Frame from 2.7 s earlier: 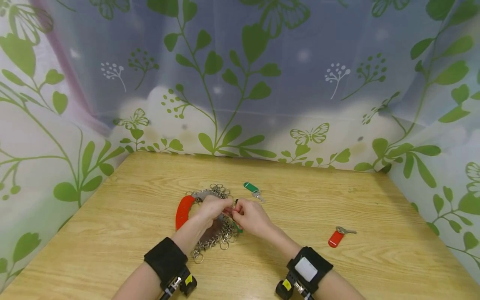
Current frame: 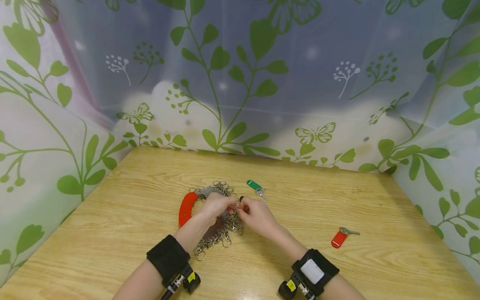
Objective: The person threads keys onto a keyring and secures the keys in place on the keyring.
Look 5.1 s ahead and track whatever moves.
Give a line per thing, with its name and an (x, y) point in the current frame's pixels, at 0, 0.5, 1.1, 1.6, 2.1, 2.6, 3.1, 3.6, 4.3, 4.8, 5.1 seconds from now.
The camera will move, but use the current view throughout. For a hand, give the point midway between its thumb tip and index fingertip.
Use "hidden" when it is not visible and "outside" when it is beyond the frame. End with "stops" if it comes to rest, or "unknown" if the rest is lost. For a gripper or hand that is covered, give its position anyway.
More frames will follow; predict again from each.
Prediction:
right hand: (240, 208) (238, 208) (239, 209) (241, 209) (240, 207) (240, 205) (242, 202) (242, 200) stops

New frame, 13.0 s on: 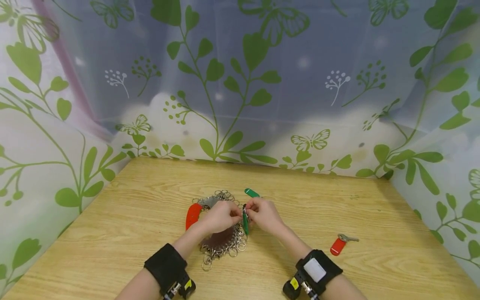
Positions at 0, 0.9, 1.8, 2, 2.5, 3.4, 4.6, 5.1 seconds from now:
key with green tag: (246, 223) (244, 222) (245, 224) (244, 225) (246, 226) (247, 225) (248, 242) (246, 242)
key with black tag: (245, 209) (244, 209) (244, 210) (245, 210) (247, 212) (253, 221) (263, 243) (261, 237)
left hand: (242, 215) (240, 213) (239, 212) (240, 211) (242, 212) (241, 230) (243, 241) (239, 231)
right hand: (246, 207) (245, 208) (243, 209) (241, 209) (249, 209) (248, 207) (253, 233) (253, 228)

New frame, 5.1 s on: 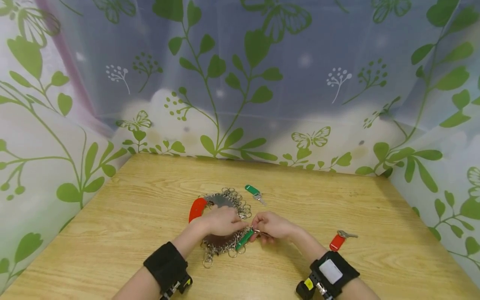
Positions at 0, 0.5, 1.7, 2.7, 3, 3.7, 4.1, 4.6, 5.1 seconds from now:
key with green tag: (246, 238) (252, 222) (261, 229) stops
key with black tag: (261, 233) hidden (254, 205) stops
key with green tag: (254, 193) (254, 193) (254, 193) (253, 193) (253, 193) (262, 188) (268, 190) (268, 199) (266, 204)
left hand: (240, 227) (241, 222) (248, 236) (241, 223) (243, 222) (240, 215) stops
right hand: (254, 224) (255, 210) (265, 197) (260, 197) (259, 195) (262, 181) (268, 182) (268, 189) (266, 194)

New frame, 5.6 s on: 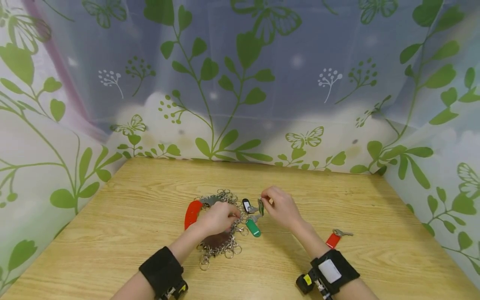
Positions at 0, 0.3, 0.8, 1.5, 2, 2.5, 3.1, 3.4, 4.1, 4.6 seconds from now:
key with green tag: (261, 207) (262, 207) (262, 210) (259, 213) (259, 214) (244, 222) (244, 224) hidden hidden hidden
right hand: (261, 196) (262, 196) (262, 198) (258, 202) (258, 204) (243, 214) stops

